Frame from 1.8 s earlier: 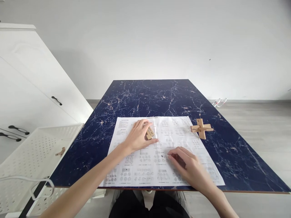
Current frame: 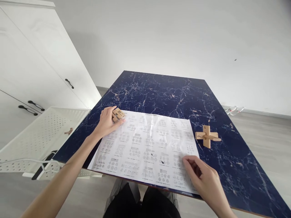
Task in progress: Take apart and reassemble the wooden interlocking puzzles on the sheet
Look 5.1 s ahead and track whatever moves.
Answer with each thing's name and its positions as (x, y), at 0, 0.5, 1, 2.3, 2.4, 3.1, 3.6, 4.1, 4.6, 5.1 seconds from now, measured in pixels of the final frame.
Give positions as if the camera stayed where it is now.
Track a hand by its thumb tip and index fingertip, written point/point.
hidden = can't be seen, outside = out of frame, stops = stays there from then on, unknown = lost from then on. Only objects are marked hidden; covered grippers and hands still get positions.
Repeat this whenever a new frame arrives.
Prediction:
flat brown slotted piece marked 1: (207, 137) (207, 137) (207, 137) (145, 150) (146, 150) (148, 145) (146, 145) (150, 147) (144, 152) (142, 154)
flat brown slotted piece marked 2: (210, 137) (210, 137) (210, 137) (148, 148) (148, 148) (146, 139) (144, 139) (146, 140) (150, 148) (150, 149)
flat brown slotted piece marked 3: (205, 136) (205, 136) (205, 136) (146, 153) (146, 153) (146, 148) (144, 147) (147, 149) (148, 154) (148, 155)
left hand: (123, 121)/(117, 107) (111, 135)/(106, 120) (112, 143)/(112, 130) (141, 176)/(154, 139) (142, 175)/(154, 138) (147, 151)/(151, 140) (146, 151)/(149, 140) (151, 157)/(152, 142) (153, 177)/(149, 138) (153, 184)/(151, 140)
right hand: (184, 162)/(183, 165) (193, 158)/(194, 158) (214, 135)/(208, 151) (152, 153)/(153, 170) (153, 152)/(154, 170) (148, 153)/(148, 165) (147, 155)/(147, 168) (150, 156)/(149, 168) (155, 151)/(153, 168) (154, 153)/(155, 172)

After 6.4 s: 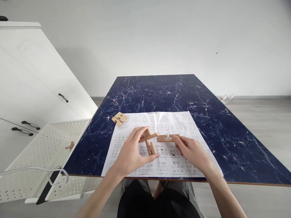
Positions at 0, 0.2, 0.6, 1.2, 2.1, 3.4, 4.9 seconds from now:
flat brown slotted piece marked 1: (168, 138) (169, 140) (176, 139) (176, 139) (176, 139) (161, 136) (113, 135)
flat brown slotted piece marked 2: (148, 138) (151, 140) (166, 146) (159, 141) (170, 128) (143, 129) (111, 130)
flat brown slotted piece marked 3: (150, 144) (153, 147) (166, 149) (169, 155) (170, 144) (153, 144) (107, 143)
left hand: (158, 156)/(149, 128) (163, 158)/(153, 129) (176, 169)/(166, 133) (168, 141)/(164, 131) (174, 127)/(169, 131) (160, 140)/(160, 129) (130, 154)/(131, 156)
right hand: (173, 135)/(181, 151) (175, 141)/(183, 154) (164, 153)/(169, 163) (164, 155)/(174, 170) (174, 147)/(174, 144) (189, 150)/(189, 144) (186, 153)/(187, 148)

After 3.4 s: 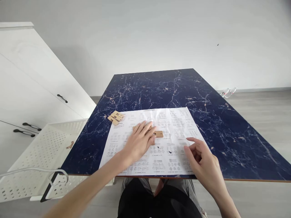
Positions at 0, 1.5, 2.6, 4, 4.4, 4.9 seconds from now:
flat brown slotted piece marked 1: (157, 134) (108, 135) stops
flat brown slotted piece marked 2: (139, 128) (107, 129) stops
flat brown slotted piece marked 3: (150, 142) (102, 142) stops
left hand: (156, 138)/(157, 127) (124, 154)/(126, 155) (120, 152)/(121, 152) (120, 151)/(120, 154) (117, 128)/(110, 120) (120, 119)/(109, 107)
right hand: (185, 147)/(186, 141) (183, 150)/(183, 146) (183, 151)/(183, 152) (180, 151)/(192, 164) stops

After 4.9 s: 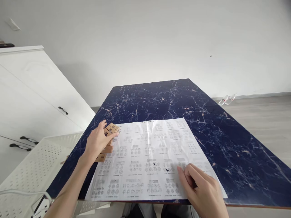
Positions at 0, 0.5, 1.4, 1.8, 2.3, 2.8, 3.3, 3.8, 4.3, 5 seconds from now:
pale notched wooden bar marked 1: (109, 131) (110, 130) (151, 143) (151, 143) (148, 143) (145, 134) (142, 125) (144, 126) (145, 128) (148, 130)
pale notched wooden bar marked 2: (111, 129) (113, 128) (154, 142) (147, 140) stops
pale notched wooden bar marked 3: (115, 127) (116, 127) (160, 142) (160, 143) (157, 128) (158, 125) (157, 124) (167, 120) (153, 121) (148, 131)
left hand: (117, 132)/(106, 120) (119, 129)/(110, 120) (162, 156)/(160, 132) (155, 154)/(152, 136) (153, 153)/(148, 136) (143, 129)/(139, 140) (142, 126)/(145, 133) (145, 129)/(149, 124) (145, 129)/(148, 123) (149, 136)/(151, 127)
right hand: (180, 170)/(194, 189) (179, 170)/(193, 190) (178, 168)/(191, 188) (165, 158)/(165, 151) (158, 134)/(159, 131) (164, 125)/(157, 120) (161, 128)/(155, 118) (171, 109)/(165, 124) (157, 123)/(154, 124) (153, 134)/(152, 132)

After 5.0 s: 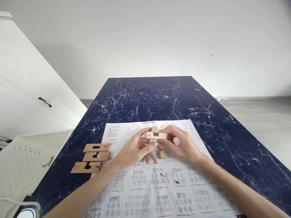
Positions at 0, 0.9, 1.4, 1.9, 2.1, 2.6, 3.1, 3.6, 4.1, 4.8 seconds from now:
pale notched wooden bar marked 1: (154, 134) (153, 137) (154, 137) (151, 146) (152, 147) (154, 150) (155, 146) (156, 147) (146, 131) (154, 142)
pale notched wooden bar marked 2: (162, 153) (162, 153) (162, 153) (162, 153) (162, 153) (162, 153) (162, 153) (162, 153) (162, 153) (165, 144)
pale notched wooden bar marked 3: (156, 136) (154, 138) (154, 139) (156, 140) (157, 142) (155, 142) (154, 139) (154, 140) (144, 127) (153, 135)
left hand: (159, 142)/(157, 129) (159, 145)/(159, 132) (159, 147)/(158, 132) (152, 134)/(157, 139) (153, 136)/(158, 139) (155, 138)/(157, 140) (165, 154)/(159, 138) (166, 159)/(159, 138) (155, 137)/(147, 124) (163, 151)/(155, 127)
right hand: (161, 140)/(160, 136) (162, 141)/(159, 139) (163, 142)/(160, 139) (160, 144)/(158, 141) (158, 146)/(158, 142) (159, 145)/(158, 145) (160, 141)/(160, 143) (160, 141)/(160, 143) (158, 164)/(155, 139) (166, 148)/(153, 136)

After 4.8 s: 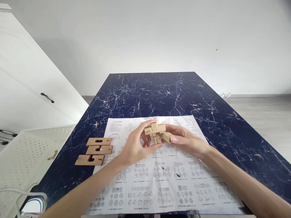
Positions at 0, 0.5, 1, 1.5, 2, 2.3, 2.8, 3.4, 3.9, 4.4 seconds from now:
pale notched wooden bar marked 1: (156, 136) (155, 137) (158, 141) (159, 141) (159, 142) (166, 121) (200, 113) stops
pale notched wooden bar marked 2: (167, 137) (164, 137) (162, 139) (161, 138) (161, 143) (168, 120) (200, 113) stops
pale notched wooden bar marked 3: (155, 129) (154, 131) (157, 134) (157, 133) (156, 142) (166, 121) (200, 113) stops
flat brown slotted piece marked 1: (99, 150) (99, 150) (99, 150) (99, 150) (99, 150) (99, 150) (99, 150) (99, 150) (99, 152) (117, 148)
flat brown slotted piece marked 2: (99, 141) (99, 141) (99, 141) (99, 141) (99, 141) (99, 141) (99, 141) (99, 141) (99, 143) (110, 140)
flat brown slotted piece marked 3: (90, 160) (90, 160) (90, 160) (90, 160) (90, 160) (90, 160) (90, 160) (90, 160) (92, 162) (118, 157)
left hand: (165, 145)/(157, 122) (164, 144)/(157, 123) (166, 150)/(163, 128) (168, 153)/(162, 127) (166, 157)/(164, 130) (162, 139)/(154, 118) (157, 132)/(154, 126) (152, 151)/(152, 143) (99, 157)/(97, 131) (124, 154)/(124, 130)
right hand: (169, 141)/(154, 130) (164, 139)/(152, 131) (161, 142)/(152, 136) (164, 135)/(157, 136) (162, 135)/(171, 152) (171, 119)/(171, 135) (180, 113)/(180, 119) (159, 132)/(165, 141) (160, 134)/(163, 143) (162, 135)/(166, 143)

